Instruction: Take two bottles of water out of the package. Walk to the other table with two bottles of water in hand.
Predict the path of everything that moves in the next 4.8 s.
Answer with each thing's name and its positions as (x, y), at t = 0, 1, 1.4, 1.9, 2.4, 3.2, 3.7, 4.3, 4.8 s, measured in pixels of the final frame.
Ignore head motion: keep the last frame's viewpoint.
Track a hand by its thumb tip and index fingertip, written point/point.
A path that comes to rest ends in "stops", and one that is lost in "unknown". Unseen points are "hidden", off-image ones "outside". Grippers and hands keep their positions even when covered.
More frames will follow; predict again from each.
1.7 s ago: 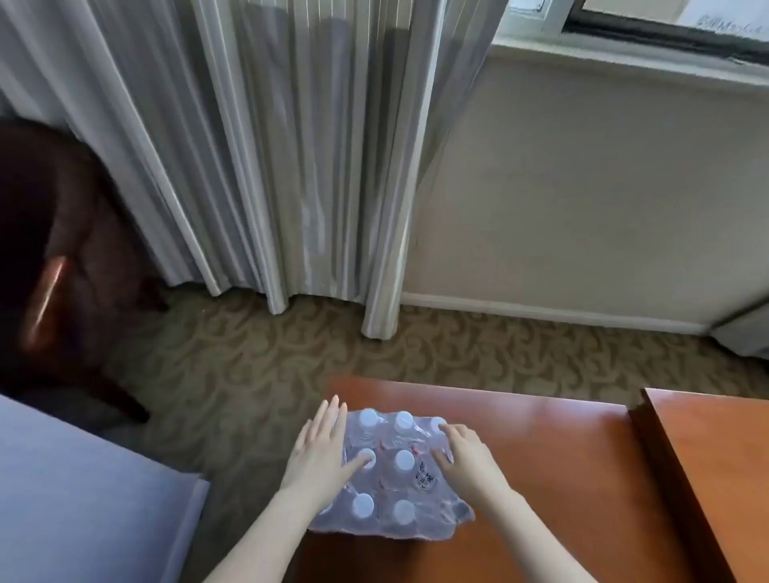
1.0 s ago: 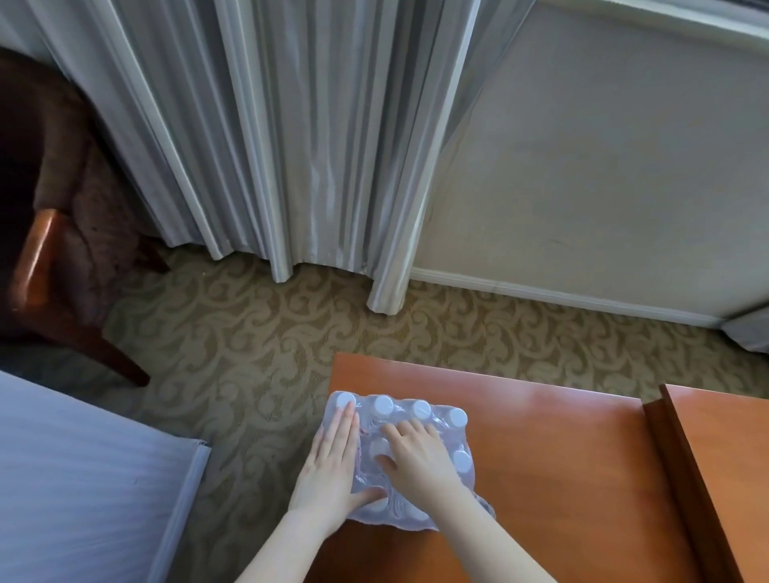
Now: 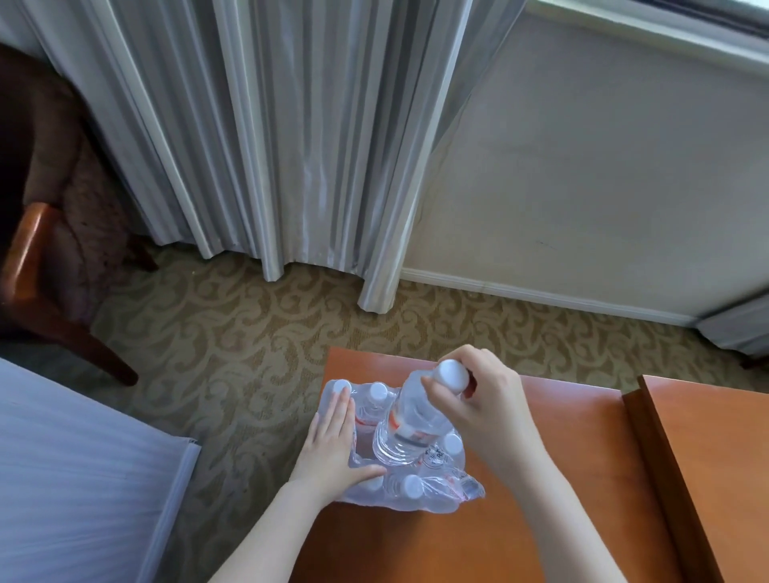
clear water bottle with white cap: (415, 420) (367, 428) (356, 417) (350, 409) (358, 391) outside hidden hidden outside
clear water bottle with white cap: (409, 445) (409, 445) (397, 441) (401, 437) (461, 379) outside hidden hidden hidden
left hand: (390, 463)/(350, 389) (406, 384)/(398, 384) (386, 368)/(378, 365) (376, 362)/(369, 359) (390, 335)/(379, 342) outside unknown
right hand: (423, 381)/(445, 385) (420, 393)/(428, 393) (397, 446)/(410, 425) (399, 439)/(425, 439) (474, 336)/(475, 327) outside unknown

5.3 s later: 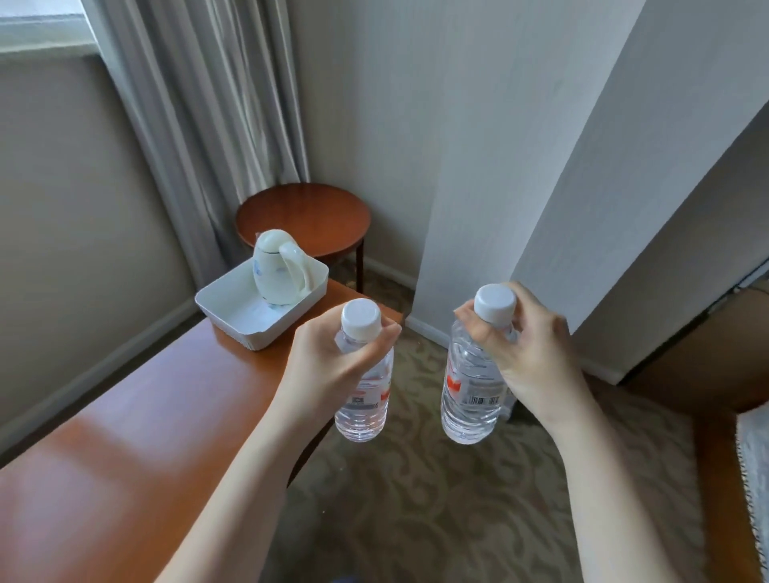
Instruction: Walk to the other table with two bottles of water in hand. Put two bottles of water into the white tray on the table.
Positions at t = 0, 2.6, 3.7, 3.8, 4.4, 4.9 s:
clear water bottle with white cap: (363, 379) (307, 320) (221, 264) (220, 268) (214, 273) (212, 272)
clear water bottle with white cap: (478, 374) (327, 302) (238, 244) (236, 250) (232, 259) (230, 260)
left hand: (395, 328)/(387, 324) (324, 318)/(298, 315) (212, 249)/(205, 253) (211, 254)/(204, 257) (212, 258)/(197, 260) (205, 258)/(192, 258)
right hand: (460, 311)/(472, 316) (335, 310)/(327, 299) (228, 235)/(231, 228) (226, 240)/(230, 233) (222, 256)/(226, 244) (219, 248)/(218, 243)

